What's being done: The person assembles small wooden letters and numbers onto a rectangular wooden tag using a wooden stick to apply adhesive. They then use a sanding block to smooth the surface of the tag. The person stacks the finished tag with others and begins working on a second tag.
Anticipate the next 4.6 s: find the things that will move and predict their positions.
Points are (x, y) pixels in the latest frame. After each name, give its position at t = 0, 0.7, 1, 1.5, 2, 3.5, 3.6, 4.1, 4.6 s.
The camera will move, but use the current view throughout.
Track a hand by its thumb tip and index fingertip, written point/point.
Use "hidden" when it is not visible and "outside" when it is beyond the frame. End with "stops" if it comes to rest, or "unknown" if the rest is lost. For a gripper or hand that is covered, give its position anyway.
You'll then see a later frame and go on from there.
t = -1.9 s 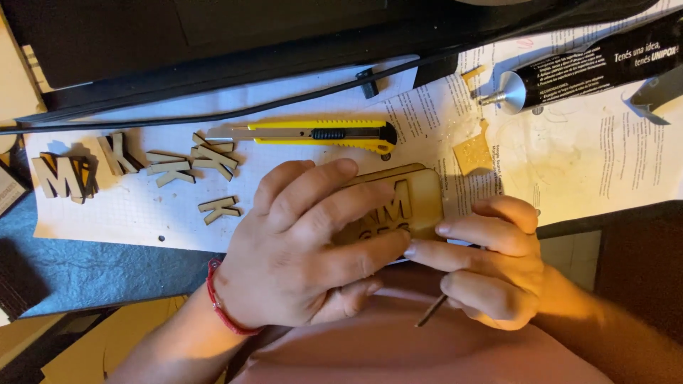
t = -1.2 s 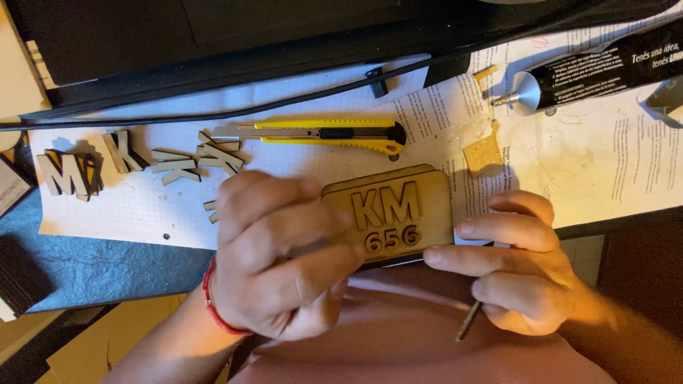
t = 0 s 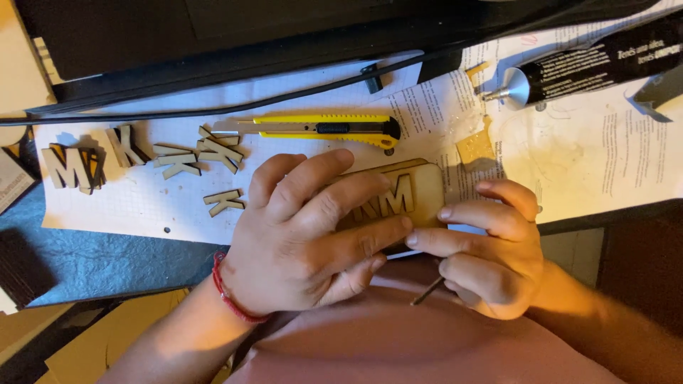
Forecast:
wooden KM 656 tag: (384, 207) (379, 226) (381, 219) (400, 240) (393, 253) (371, 227) (370, 229) (365, 228) (365, 224)
thin wooden stick: (432, 288) (448, 285) (432, 277) (469, 181) (561, 158) hidden hidden hidden hidden
dark gray sandpaper piece: (658, 92) (658, 92) (658, 92) (658, 92) (682, 113) (402, 231) (397, 238) (394, 236) (399, 220)
left hand: (379, 263)/(411, 222) (360, 307)/(389, 260) (369, 294)/(398, 252) (318, 268)/(319, 257) (341, 294)/(358, 265) (375, 286)/(374, 217) (375, 288)/(369, 214) (371, 286)/(366, 210) (371, 282)/(366, 200)
right hand: (454, 281)/(453, 270) (474, 302)/(461, 279) (455, 295)/(448, 273) (568, 264)/(537, 245) (642, 134)/outside (413, 284)/(396, 273) (412, 290)/(391, 276) (394, 284)/(387, 285) (406, 265)/(392, 269)

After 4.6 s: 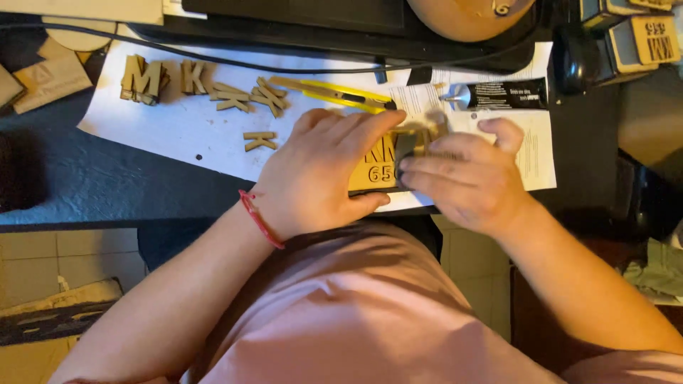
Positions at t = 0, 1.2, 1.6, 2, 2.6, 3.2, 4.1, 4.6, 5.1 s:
dark gray sandpaper piece: (406, 156) (398, 164) (396, 168) (401, 166) (407, 161) (403, 160) (405, 160) (410, 159) (402, 169)
right hand: (415, 175)/(402, 184) (413, 187)/(395, 196) (418, 191)/(397, 196) (415, 190)/(401, 195) (426, 177)/(407, 187) (422, 178)/(398, 189) (428, 181)/(403, 191) (423, 180)/(405, 187) (417, 187)/(401, 200)

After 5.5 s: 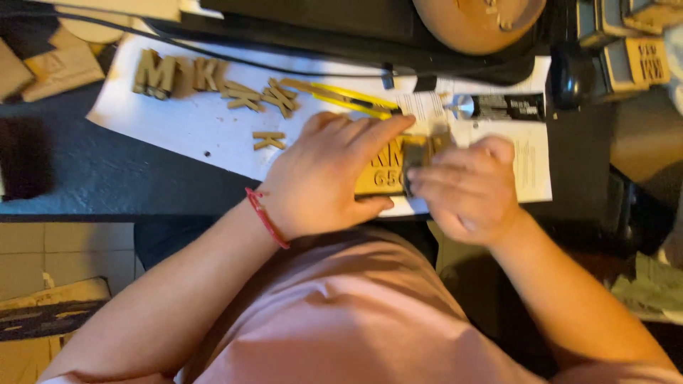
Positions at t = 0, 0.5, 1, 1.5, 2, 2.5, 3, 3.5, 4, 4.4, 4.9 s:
wooden KM 656 tag: (388, 165) (390, 168) (383, 166) (384, 164) (389, 165) (391, 166) (389, 167) (384, 164) (387, 171) (394, 173) (682, 361)
dark gray sandpaper piece: (414, 164) (414, 168) (404, 167) (403, 168) (414, 157) (415, 170) (412, 172) (405, 165) (406, 176) (567, 128) (583, 200)
left hand: (387, 208)/(408, 120) (388, 211)/(412, 122) (384, 207)/(411, 119) (381, 207)/(410, 120) (383, 208)/(412, 124) (382, 205)/(411, 122) (382, 206)/(409, 122) (383, 208)/(413, 124) (383, 208)/(411, 124) (385, 212)/(411, 128) outside/(590, 375)
right hand: (431, 183)/(413, 194) (431, 199)/(410, 202) (421, 191)/(403, 193) (425, 191)/(403, 198) (438, 178)/(412, 192) (432, 193)/(415, 196) (431, 194)/(409, 206) (427, 196)/(406, 201) (432, 188)/(406, 197) (571, 158)/(557, 151) (607, 229)/(591, 227)

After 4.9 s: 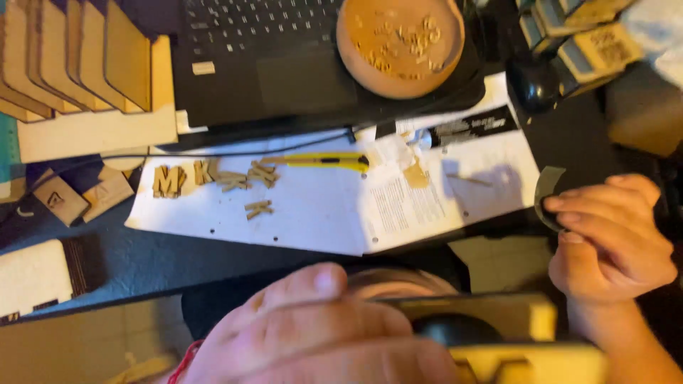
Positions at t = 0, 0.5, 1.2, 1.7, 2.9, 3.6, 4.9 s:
wooden KM 656 tag: (496, 343) (389, 224) (355, 200) (352, 202) (349, 200) (348, 202) (366, 185)
dark gray sandpaper piece: (546, 197) (502, 250) (377, 202) (376, 196) (375, 184) (366, 202) (500, 133)
left hand: outside/(425, 364) (389, 276)/(368, 189) (360, 235)/(348, 155) (360, 238)/(345, 158) (360, 239)/(344, 158) (358, 238)/(345, 161) (375, 221)/(378, 193)
right hand: (575, 221)/(564, 222) (532, 300)/(516, 291) (383, 212)/(375, 224) (385, 212)/(375, 225) (379, 215)/(372, 225) (376, 220)/(367, 230) (391, 213)/(385, 207)

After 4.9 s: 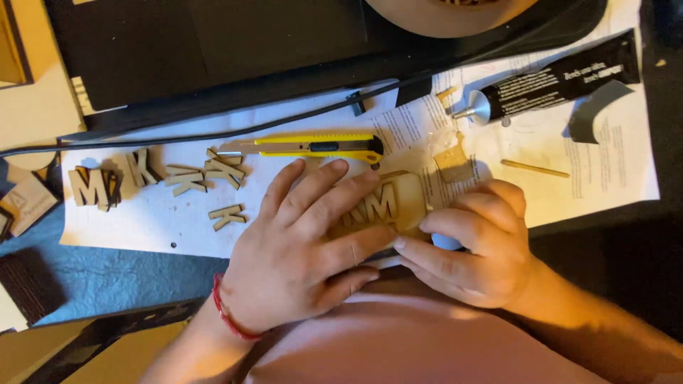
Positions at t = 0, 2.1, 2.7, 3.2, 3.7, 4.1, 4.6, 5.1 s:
wooden KM 656 tag: (374, 208) (370, 226) stops
left hand: (383, 270)/(390, 228) outside unknown

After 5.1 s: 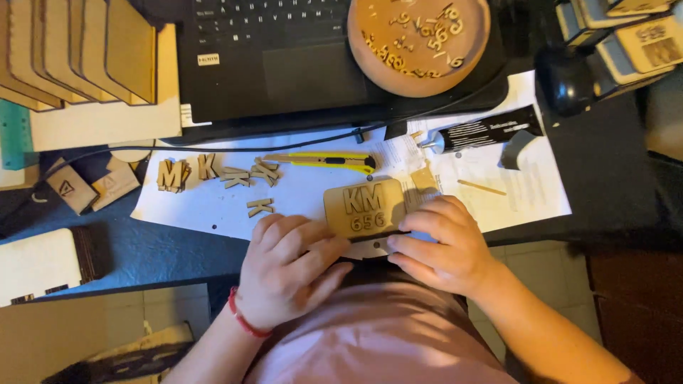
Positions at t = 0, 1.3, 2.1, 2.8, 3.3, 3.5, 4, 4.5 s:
left hand: (348, 264)/(343, 245) (358, 247)/(363, 224) (370, 264)/(376, 221) (365, 269)/(359, 227) (362, 254)/(355, 224) (362, 253)/(354, 223) (365, 250)/(358, 217) (362, 259)/(361, 222)
right hand: (391, 255)/(392, 242) (393, 232)/(379, 227) (396, 242)/(383, 232) (416, 236)/(398, 233) (396, 236)/(383, 229) (396, 234)/(383, 230) (382, 251)/(370, 230) (397, 249)/(388, 214)

